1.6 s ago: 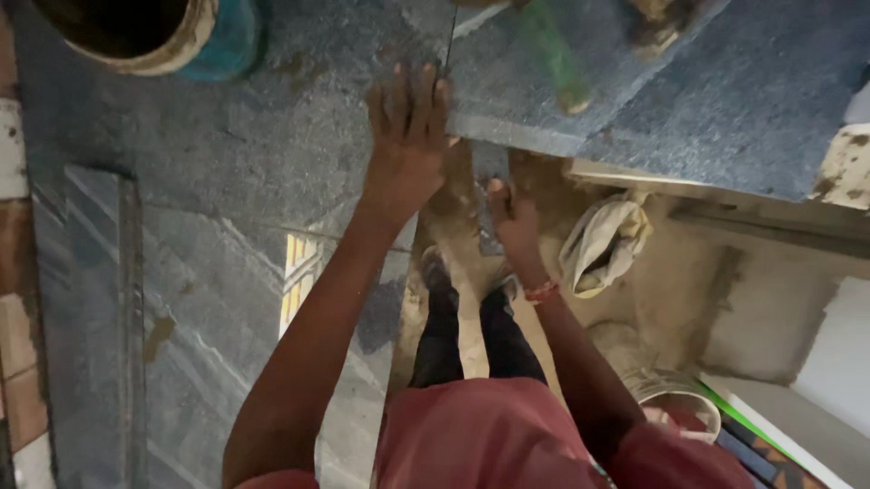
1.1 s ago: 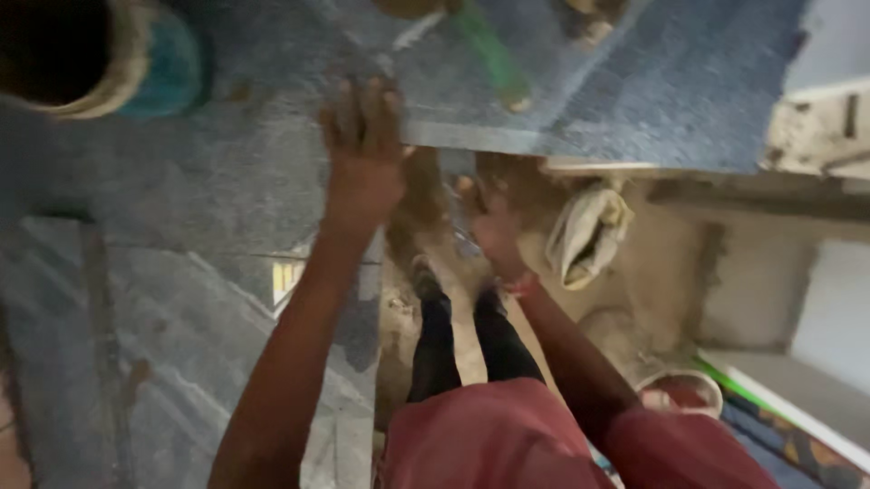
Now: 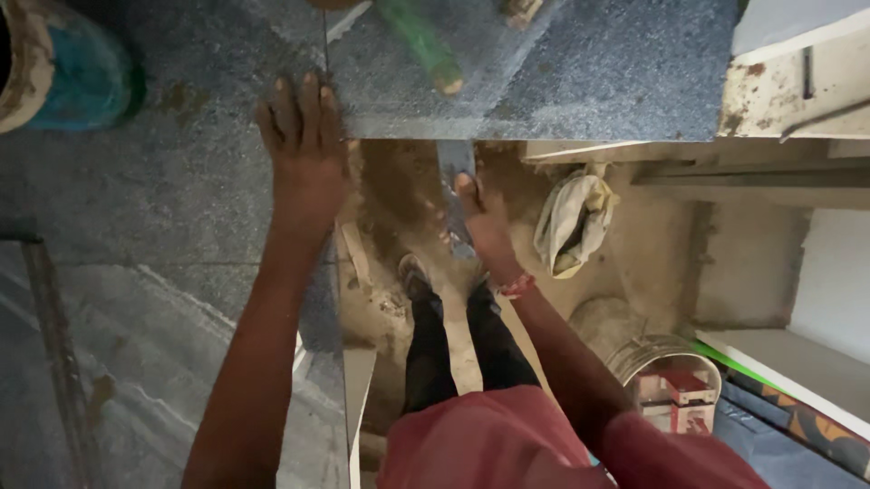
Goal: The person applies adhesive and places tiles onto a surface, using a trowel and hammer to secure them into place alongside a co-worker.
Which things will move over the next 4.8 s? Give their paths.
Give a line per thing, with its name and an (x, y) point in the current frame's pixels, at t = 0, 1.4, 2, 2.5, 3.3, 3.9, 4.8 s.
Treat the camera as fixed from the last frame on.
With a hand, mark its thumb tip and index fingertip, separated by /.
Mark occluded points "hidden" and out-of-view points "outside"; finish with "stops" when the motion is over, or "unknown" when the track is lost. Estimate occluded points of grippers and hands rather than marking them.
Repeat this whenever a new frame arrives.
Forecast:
short tile offcut: (458, 198) outside outside outside stops
wooden-handled hammer: (523, 11) (523, 11) (523, 11) outside outside outside outside
left hand: (353, 136)/(322, 91) (356, 140)/(322, 90) (358, 143)/(312, 44) outside outside (333, 76)/(265, 27) (345, 125)/(287, 81)
right hand: (467, 192)/(466, 187) outside outside outside outside outside outside

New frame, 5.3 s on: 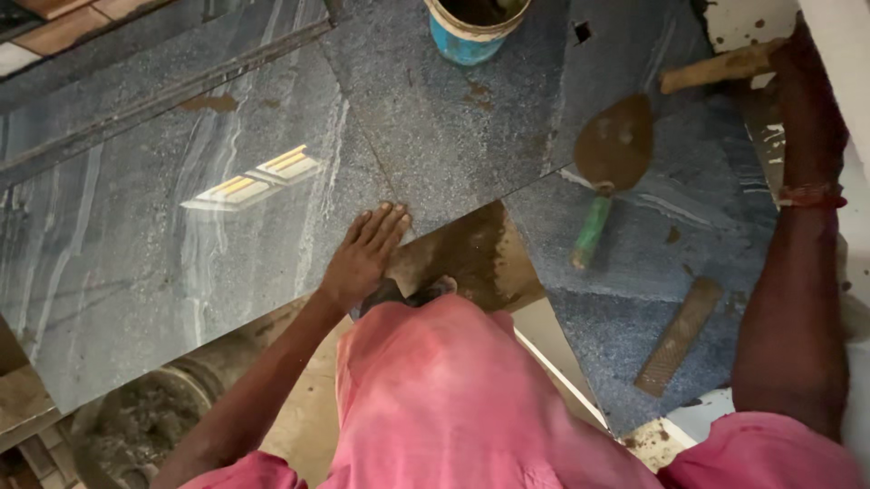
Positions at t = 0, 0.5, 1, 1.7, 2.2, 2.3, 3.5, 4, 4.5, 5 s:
wooden-handled hammer: (727, 65) (699, 61) (700, 207) (682, 226) (658, 243) stops
green-handled trowel: (608, 170) (608, 170) (608, 170) (608, 170) (608, 170) (608, 170) (608, 170) (608, 170) (608, 170) (563, 303)
long grey tile strip with ribbed back: (150, 88) (150, 88) (150, 88) (150, 88) (150, 88) (150, 88) (135, 90) (128, 197) (235, 345) (264, 402)
left hand: (394, 253)/(406, 215) (399, 253)/(408, 219) (413, 248)/(412, 214) (391, 262)/(399, 236) (173, 257)/(201, 214) (153, 261)/(190, 224) (142, 124)/(97, 101) (114, 245)/(72, 208) (166, 407)/(209, 403) (211, 479)/(229, 475)
right hand: (789, 47)/(801, 20) (765, 77)/(771, 57) (689, 258)/(706, 239) (640, 269)/(654, 257) (192, 294)/(185, 216) (108, 333)/(91, 252) (466, 437)/(475, 431) (458, 361)/(467, 348) (597, 247)/(594, 245) (555, 354)/(573, 333)

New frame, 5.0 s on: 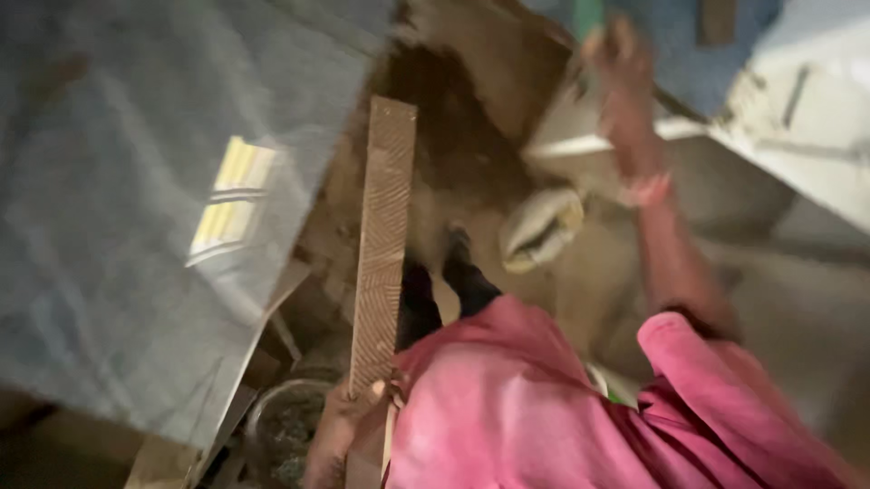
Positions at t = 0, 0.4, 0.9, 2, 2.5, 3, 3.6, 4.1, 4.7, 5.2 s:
green-handled trowel: (587, 16) (534, 267) (549, 227) (302, 417) (307, 420) (296, 437) (298, 436) (307, 449) (285, 449) (297, 436)
long grey tile strip with ribbed back: (377, 306) (403, 298) (356, 366) outside (436, 481) (434, 458) (432, 457) (429, 461) (439, 459) (438, 455)
left hand: (382, 380)/(395, 373) (394, 340)/(405, 343) (388, 432)/(371, 400) outside (449, 481)/(444, 467) (449, 459)/(445, 445) (448, 461)/(443, 444) (448, 466)/(441, 450) (457, 464)/(450, 449) (456, 460)/(450, 443)
right hand: (616, 53)/(619, 31) (542, 293)/(530, 295) (555, 279)/(559, 264) (316, 416)/(313, 409) (319, 422)/(317, 418) (303, 447)/(303, 434) (292, 450)/(293, 437) (309, 463)/(312, 445) (289, 461)/(289, 444) (298, 447)/(298, 431)

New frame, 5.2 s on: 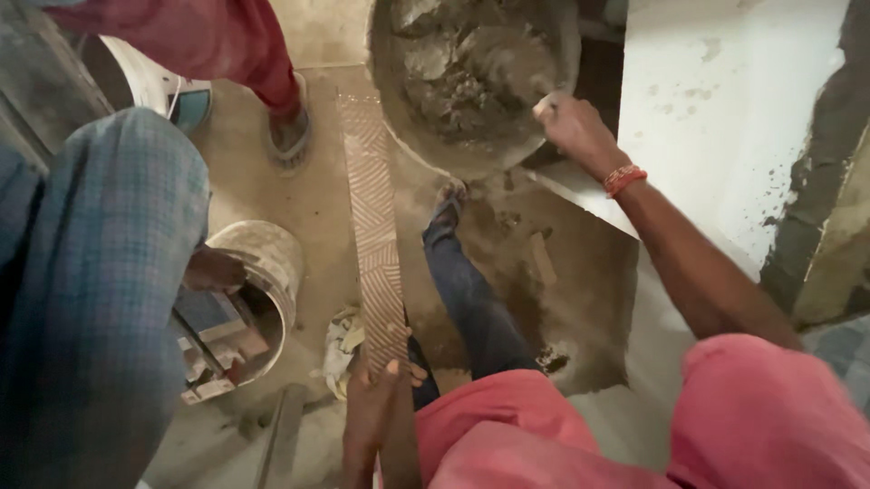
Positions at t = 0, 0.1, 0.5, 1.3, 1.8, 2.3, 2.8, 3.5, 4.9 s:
green-handled trowel: (519, 71) (521, 72) (524, 81) (517, 99) (518, 60) (509, 85) (531, 119) (521, 148) (533, 102)
long grey tile strip with ribbed back: (379, 288) (383, 286) (385, 277) (376, 268) (368, 275) (369, 263) (433, 260) (683, 316) (734, 285)
left hand: (397, 360)/(401, 340) (398, 357)/(403, 335) (399, 348)/(404, 329) (395, 342)/(394, 321) (390, 350)/(392, 328) (383, 345)/(387, 323) (429, 388)/(431, 352) (672, 343)/(664, 317) outside/(542, 421)
right hand: (543, 109)/(543, 116) (535, 107)/(536, 117) (533, 114)/(534, 126) (526, 137)/(523, 148) (520, 96)/(521, 104) (514, 113)/(516, 136) (544, 155)/(525, 158) (538, 223)/(525, 237) (547, 134)/(534, 148)

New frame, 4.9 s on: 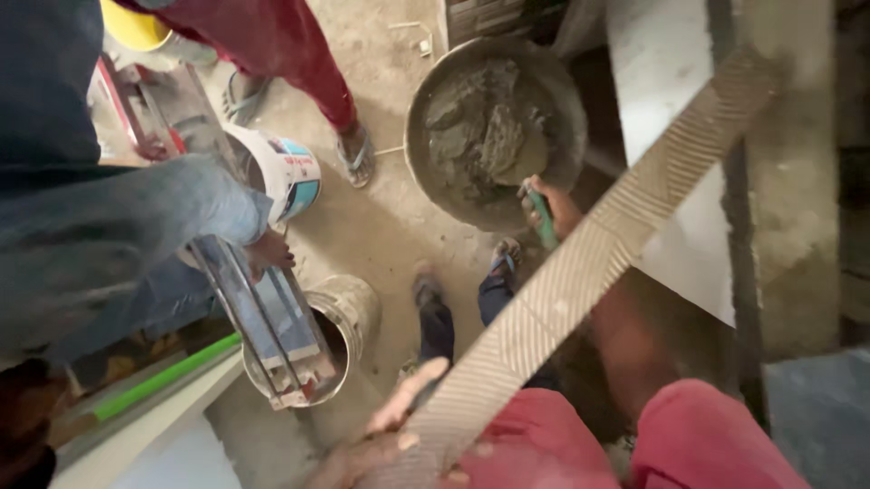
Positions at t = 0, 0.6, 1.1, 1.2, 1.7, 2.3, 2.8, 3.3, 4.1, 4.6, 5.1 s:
green-handled trowel: (521, 160) (617, 298) (848, 184) (855, 135) (686, 102) (685, 209) (800, 90) (547, 182) (693, 195) (614, 191) (559, 190)
long grey tile strip with ribbed back: (578, 272) (510, 329) (464, 227) (456, 202) (451, 158) (448, 186) (422, 247) (416, 225) (445, 196) (437, 191) (394, 228)
left hand: (405, 442)/(446, 376) (304, 414)/(356, 342) (167, 407)/(196, 341) (131, 408)/(154, 344) (77, 384)/(98, 348) (22, 374)/(72, 360) outside/(55, 411) outside/(80, 376) (1, 345)/(94, 350) (28, 337)/(86, 339) (31, 375)/(84, 367)
right hand: (535, 184)/(527, 196) (581, 339)/(591, 332) (703, 244)/(708, 245) (709, 192)/(716, 198) (624, 149)/(642, 144) (655, 262)/(677, 251) (849, 203)/outside (621, 257)/(641, 248) (611, 239)/(613, 235) (580, 242)/(576, 231) (538, 226)/(541, 230)

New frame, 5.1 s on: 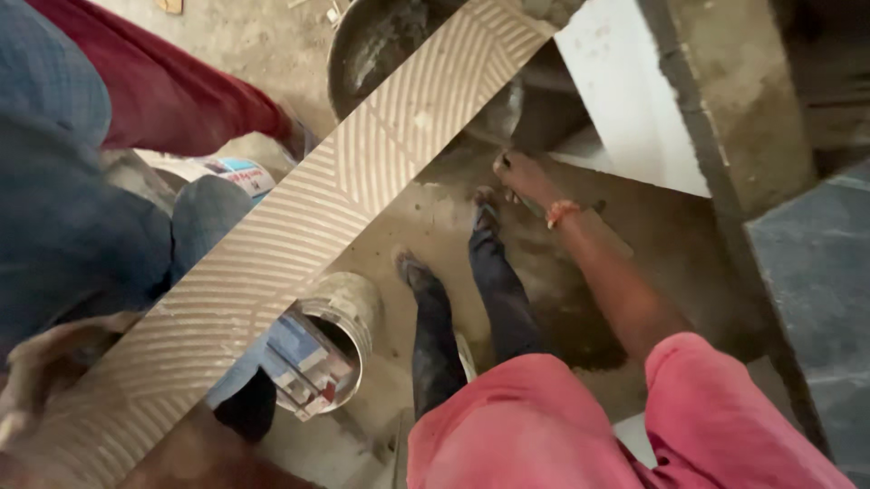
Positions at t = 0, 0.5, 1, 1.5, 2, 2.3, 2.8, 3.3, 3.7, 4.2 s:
green-handled trowel: (506, 120) hidden hidden hidden hidden (478, 206) (511, 185) (550, 98) (561, 118) (568, 194)
long grey tile strip with ribbed back: (326, 211) (347, 220) (343, 225) (345, 227) (347, 217) (347, 194) (356, 178) (359, 172) (348, 184) (323, 194)
left hand: outside/(30, 453) outside/(31, 477) outside/(38, 486) outside/(53, 485) outside/(53, 486) outside/(52, 476) outside/(66, 436) outside outside/(1, 486) outside
right hand: (497, 163)/(501, 167) (473, 181)/(477, 172) (474, 182)/(475, 173) (463, 189)/(462, 180) (458, 169)/(454, 163) (470, 197)/(460, 192) (511, 246)/(504, 245) (562, 159)/(574, 144) (566, 214)/(578, 198) (521, 294)/(518, 279)

